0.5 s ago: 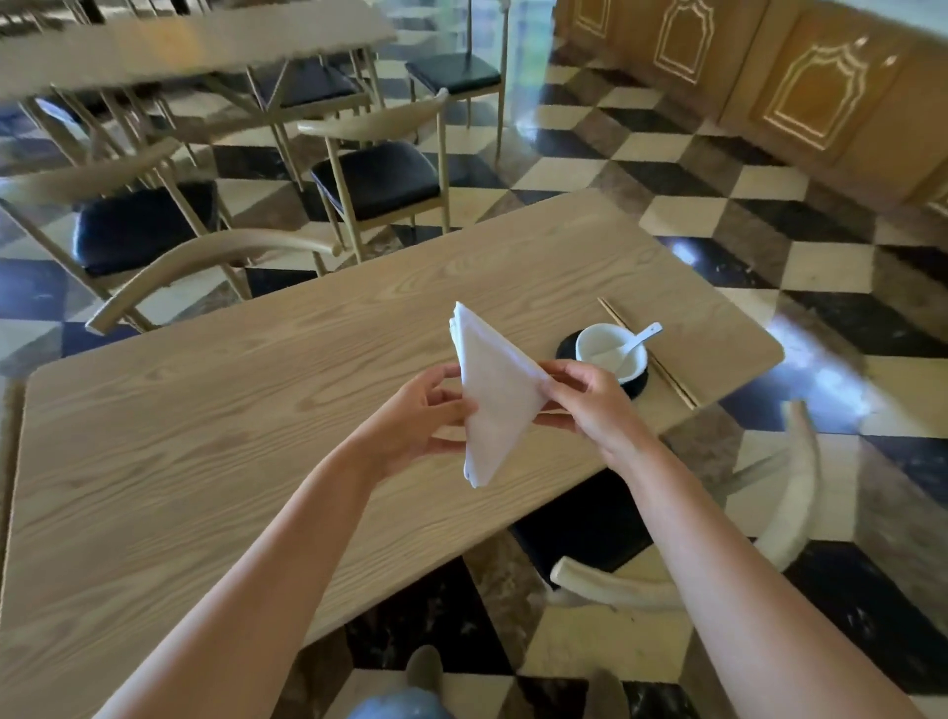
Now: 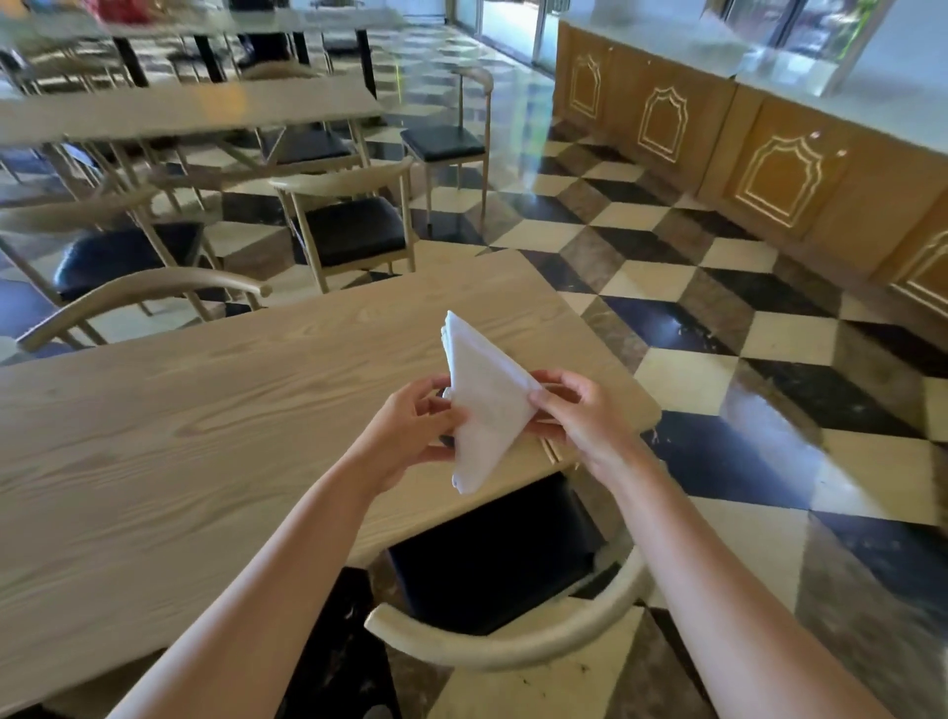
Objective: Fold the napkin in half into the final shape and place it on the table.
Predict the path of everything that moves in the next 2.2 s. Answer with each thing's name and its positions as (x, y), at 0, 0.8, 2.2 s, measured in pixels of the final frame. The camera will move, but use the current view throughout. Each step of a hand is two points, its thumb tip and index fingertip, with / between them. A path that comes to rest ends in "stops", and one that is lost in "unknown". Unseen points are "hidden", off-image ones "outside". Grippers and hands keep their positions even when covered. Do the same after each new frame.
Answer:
white folded triangular napkin: (484, 397) (589, 367) (576, 392)
left hand: (465, 414)/(468, 384) (588, 387)/(584, 361) (596, 405)/(565, 376)
right hand: (529, 393)/(526, 381) (612, 357)/(606, 354) (590, 403)/(576, 376)

